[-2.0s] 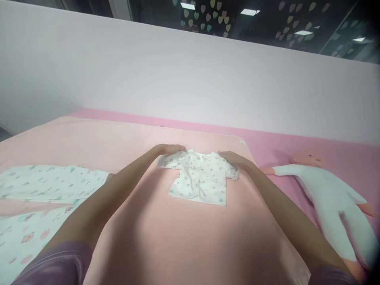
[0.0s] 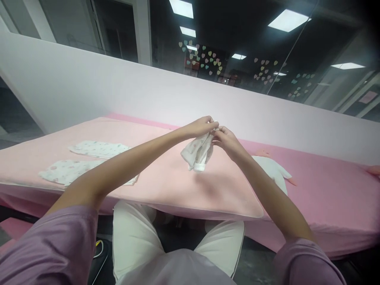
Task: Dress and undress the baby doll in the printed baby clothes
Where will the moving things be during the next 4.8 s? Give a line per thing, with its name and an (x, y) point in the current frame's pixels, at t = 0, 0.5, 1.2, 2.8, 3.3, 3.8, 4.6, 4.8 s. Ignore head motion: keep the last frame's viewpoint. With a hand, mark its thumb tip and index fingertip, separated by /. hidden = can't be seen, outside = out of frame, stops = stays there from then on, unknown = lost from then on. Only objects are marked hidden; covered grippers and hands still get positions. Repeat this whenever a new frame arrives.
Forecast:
white baby shirt with green print: (199, 150) (201, 154) (210, 153) (204, 162) (167, 140) (121, 149) stops
white baby shirt with pink print: (131, 180) (131, 180) (131, 180) (131, 180) (131, 180) (131, 180) (144, 155) (148, 146)
left hand: (218, 126)/(213, 128) (215, 132)/(211, 130) (204, 151)/(200, 139) (191, 166)/(182, 158) (151, 144)/(144, 141) (91, 163)/(79, 161) unknown
right hand: (210, 131)/(213, 131) (212, 137)/(217, 130) (212, 132)/(213, 134) (209, 145)/(210, 147) (161, 122)/(164, 118) (137, 161)/(134, 154) (174, 183)/(170, 179) (175, 184)/(172, 176)

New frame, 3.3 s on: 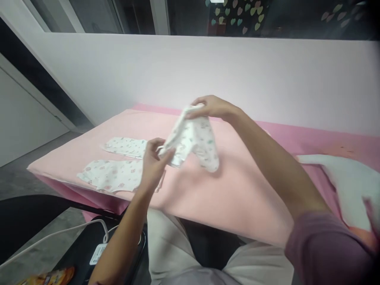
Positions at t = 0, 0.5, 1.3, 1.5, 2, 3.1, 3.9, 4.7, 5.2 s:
white baby shirt with green print: (193, 140) (141, 148) stops
white baby shirt with pink print: (126, 176) (126, 176) (142, 176) (148, 176) (251, 231) (234, 171) (236, 169) (239, 162) (239, 162)
left hand: (172, 149)/(163, 143) (116, 164)/(105, 162) unknown
right hand: (183, 115)/(187, 108) (160, 163)/(156, 154) (207, 210)/(200, 203) (209, 220)/(203, 206) (286, 234)/(271, 221) (230, 171)/(233, 167) (284, 149)/(285, 154) (263, 170)/(260, 167) (242, 181)/(244, 182)

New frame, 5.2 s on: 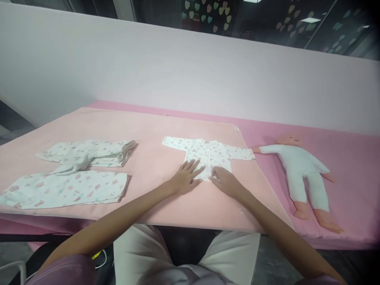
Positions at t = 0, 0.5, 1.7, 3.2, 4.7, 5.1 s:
white baby shirt with pink print: (207, 158) (208, 161) (207, 160) (215, 164) (207, 162) (207, 163)
left hand: (202, 180)/(206, 167) (204, 178)/(205, 175) (213, 146)/(210, 144) (221, 149)/(222, 144) (184, 142)/(184, 138) (196, 141)/(197, 136)
right hand: (212, 177)/(214, 178) (213, 180)/(214, 175) (213, 178)/(215, 177) (229, 199)/(223, 181) (170, 175)/(163, 167) (166, 185)/(163, 171)

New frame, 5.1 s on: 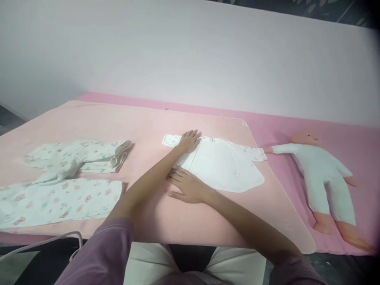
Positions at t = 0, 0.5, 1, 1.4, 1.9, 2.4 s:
left hand: (200, 139)/(201, 133) (203, 150)/(203, 136) (206, 150)/(203, 139) (211, 145)/(210, 135) (229, 142)/(230, 141) (228, 137)/(227, 141)
right hand: (168, 196)/(163, 178) (211, 156)/(205, 153) (226, 153)/(225, 143) (240, 157)/(241, 149) (251, 172)/(262, 174) (258, 171)/(263, 180)

